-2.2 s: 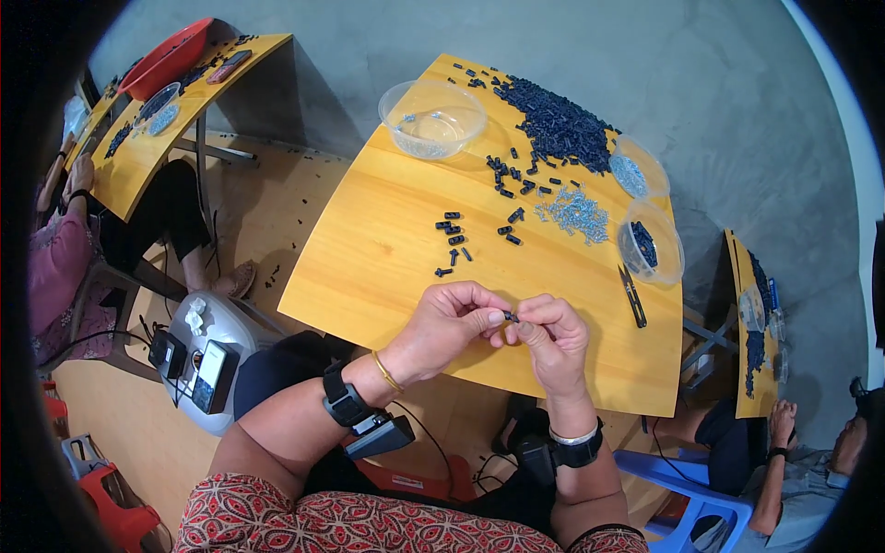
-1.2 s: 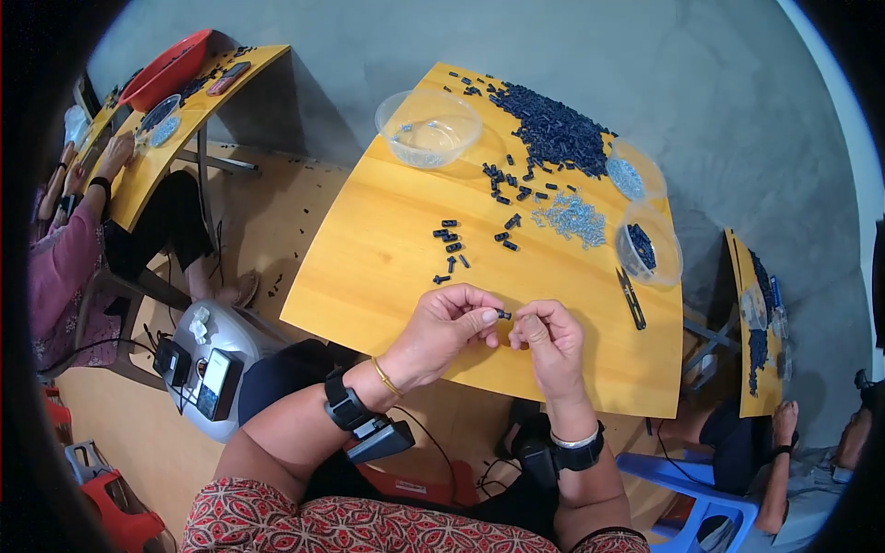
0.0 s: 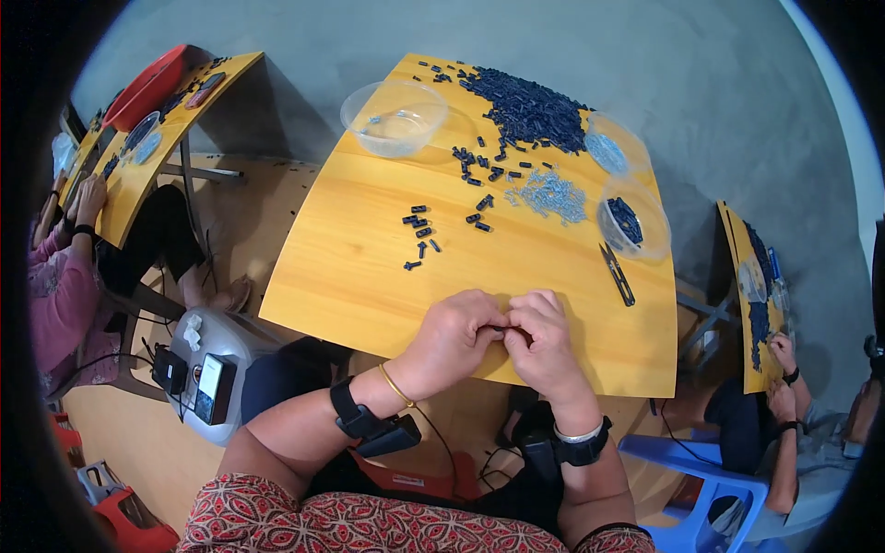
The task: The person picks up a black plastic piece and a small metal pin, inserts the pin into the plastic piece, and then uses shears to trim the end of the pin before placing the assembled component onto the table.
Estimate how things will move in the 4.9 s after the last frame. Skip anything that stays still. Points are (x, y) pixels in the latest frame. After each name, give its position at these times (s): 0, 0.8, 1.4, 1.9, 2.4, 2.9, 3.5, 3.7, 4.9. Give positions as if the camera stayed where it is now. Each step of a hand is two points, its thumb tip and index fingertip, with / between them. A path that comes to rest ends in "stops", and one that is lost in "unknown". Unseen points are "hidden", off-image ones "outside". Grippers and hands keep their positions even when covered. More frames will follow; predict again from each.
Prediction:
black plastic piece: (501, 328) (499, 328) hidden hidden (517, 320) (516, 323) hidden hidden hidden
left hand: (497, 333)/(501, 325) (491, 333)/(495, 332) (489, 332)/(489, 334) (498, 330)/(498, 329) (508, 330)/(511, 325) (505, 329)/(508, 326) (517, 343)/(519, 340) (516, 339)/(519, 339) (518, 333)/(518, 338)
right hand: (508, 331)/(511, 325) (516, 282)/(514, 270) (511, 287)/(505, 272) (531, 316)/(529, 311) (527, 343)/(526, 337) (529, 348)/(524, 340) (543, 290)/(542, 272) (542, 296)/(540, 279) (534, 308)/(533, 312)

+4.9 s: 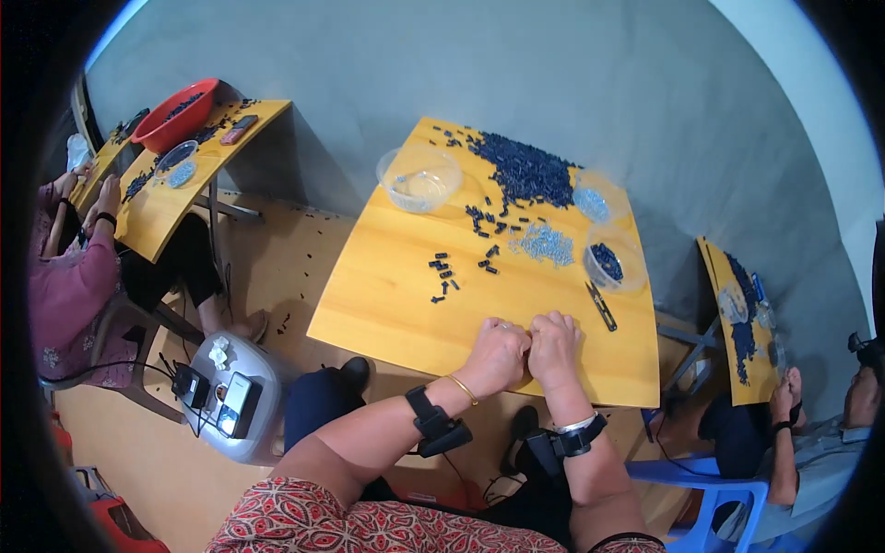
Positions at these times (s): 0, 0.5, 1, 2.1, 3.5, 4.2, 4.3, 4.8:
black plastic piece: hidden (524, 349) (510, 422) (504, 487) (465, 375) (462, 495) (454, 546) outside
black thread shears: (602, 307) (602, 307) (602, 307) (602, 307) (595, 298) (638, 435) (615, 506) outside
left hand: (520, 355)/(520, 359) (518, 360)/(519, 358) (490, 423)/(510, 416) (471, 490)/(490, 498) (450, 383)/(465, 376) (438, 509)/(472, 489) outside/(456, 539) outside
right hand: (533, 335)/(532, 339) (535, 323)/(531, 319) (525, 450)/(536, 431) (520, 492)/(522, 479) (595, 316)/(604, 306) (620, 472)/(645, 427) (597, 542)/(619, 502) outside

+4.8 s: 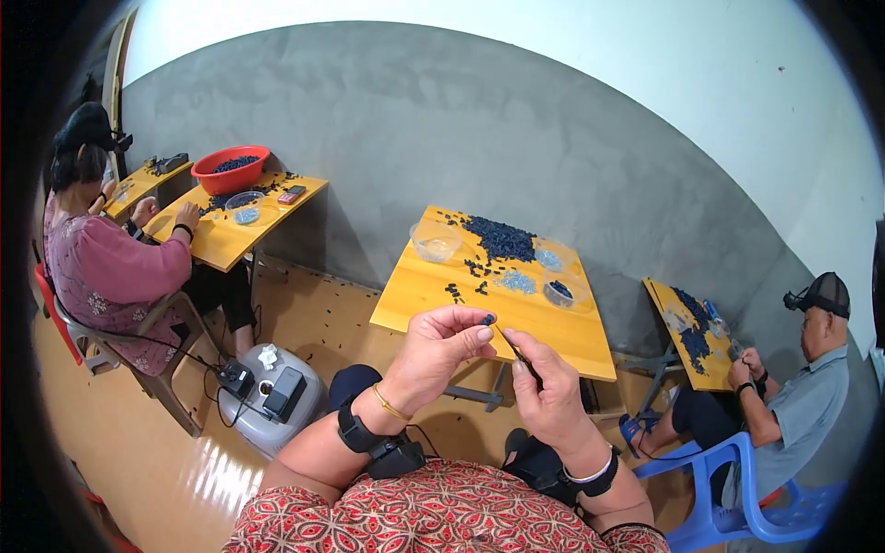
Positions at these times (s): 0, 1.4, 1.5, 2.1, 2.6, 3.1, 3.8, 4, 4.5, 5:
black plastic piece: (488, 319) (492, 334) (491, 333) (496, 332) (498, 337) (506, 337) (499, 331) (497, 330) (492, 328) (488, 322)
black thread shears: (524, 359) (514, 361) (512, 358) (514, 353) hidden hidden hidden hidden (515, 338) (511, 333)
left hand: (482, 333)/(488, 320) (489, 345)/(492, 332) (491, 347)/(494, 333) (486, 343)/(489, 330) (488, 343)/(490, 336) (500, 341)/(501, 351) (489, 338)/(505, 333) (487, 335)/(503, 329) (483, 335)/(493, 331) (482, 333)/(488, 323)
right hand: (521, 368)/(514, 334) (515, 374)/(511, 328) (513, 373)/(508, 326) (518, 367)/(510, 325) (525, 370)/(515, 329) (535, 364)/(519, 329) (534, 359)/(514, 323) (534, 359)/(511, 320) (529, 354)/(506, 323) (519, 346)/(502, 313)

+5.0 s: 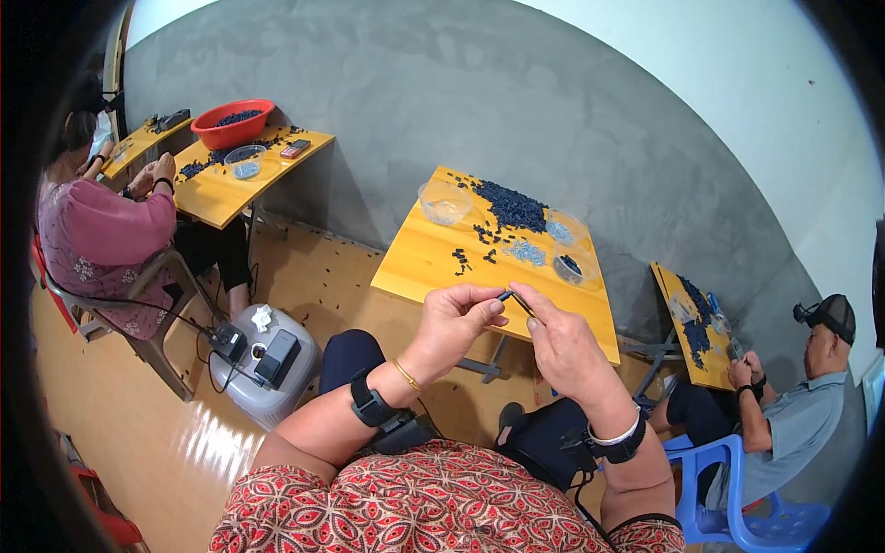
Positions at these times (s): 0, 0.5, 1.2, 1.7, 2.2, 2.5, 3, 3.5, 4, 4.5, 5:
black plastic piece: (503, 296) (500, 295) (496, 288) (488, 285) (490, 286) (503, 297) (508, 304) (505, 302) (506, 302) (506, 301) (494, 304)
black thread shears: (528, 311) (523, 311) (539, 297) (546, 291) (538, 307) (540, 307) (543, 305) stops
left hand: (496, 307)/(502, 297) (491, 303)/(496, 289) (489, 299)/(494, 289) (476, 290)/(486, 291) (478, 290)/(489, 289) (491, 302)/(500, 299) (496, 302)/(505, 302) (494, 298)/(503, 301) (495, 297)/(504, 299) (497, 299)/(504, 300) (489, 302)/(494, 302)
right hand: (535, 326)/(521, 288) (528, 322)/(515, 288) (527, 329)/(513, 279) (539, 300)/(541, 275) (544, 307)/(546, 294) (521, 300)/(516, 295) (516, 305)/(514, 301) (512, 302)/(511, 303) (513, 303)/(510, 303) (512, 301)/(510, 304) (495, 309)/(497, 311)

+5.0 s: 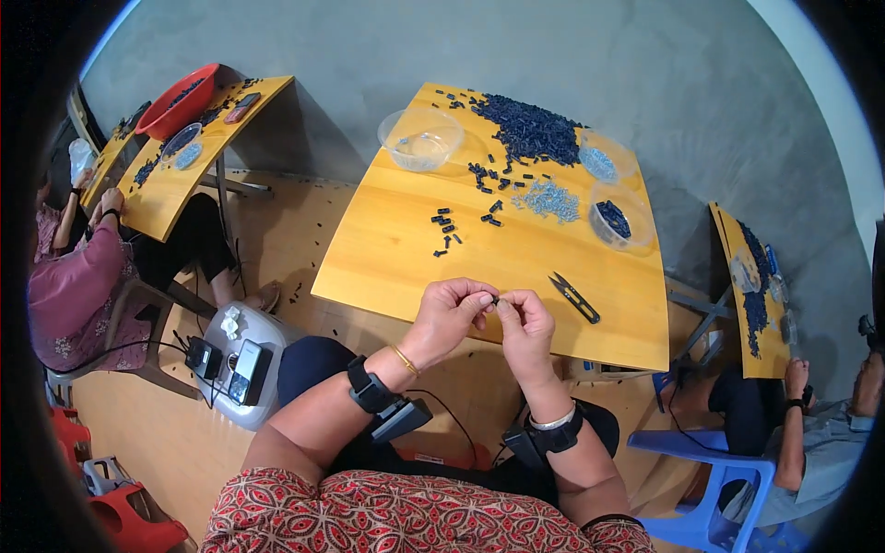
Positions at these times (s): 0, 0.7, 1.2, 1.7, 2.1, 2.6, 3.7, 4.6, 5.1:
black plastic piece: (495, 299) (499, 305) hidden hidden hidden (489, 271) (538, 266) hidden hidden
black plastic piece: (485, 218) (485, 218) (485, 218) (485, 218) (485, 218) (485, 218) (485, 218) (484, 214) (487, 255)
left hand: (486, 299)/(494, 298) (493, 311)/(494, 306) (490, 315)/(496, 311) (485, 315)/(487, 318) (486, 308)/(486, 306) (475, 266)/(485, 267) (482, 278)/(492, 274) (496, 288)/(507, 286) (484, 271)/(498, 269)
right hand: (497, 305)/(500, 307) (508, 317)/(505, 313) (513, 274)/(510, 272) (508, 287)/(504, 290) (510, 276)/(506, 272) (491, 282)/(499, 270) (541, 272)/(541, 266) (493, 226)/(493, 216) (501, 272)/(498, 261)

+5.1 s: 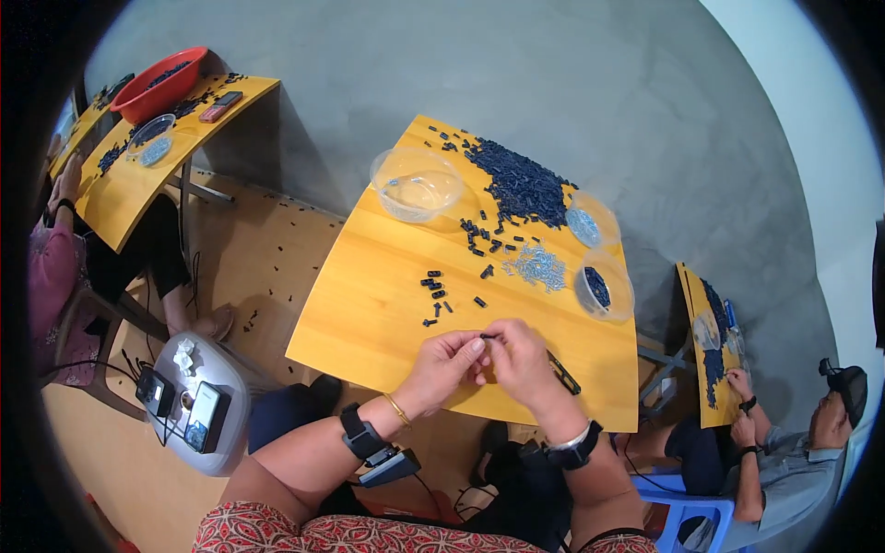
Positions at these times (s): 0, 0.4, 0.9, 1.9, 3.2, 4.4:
black thread shears: (561, 372) (550, 366) (557, 355) (574, 330) stops
black plastic piece: (487, 336) (487, 360) (487, 360) (489, 354) (482, 347) (483, 348)
right hand: (492, 346)/(489, 336) (544, 373)/(544, 363) (522, 296)/(519, 283) (530, 324)/(528, 317) (505, 344)/(499, 339) (514, 350)/(506, 343)

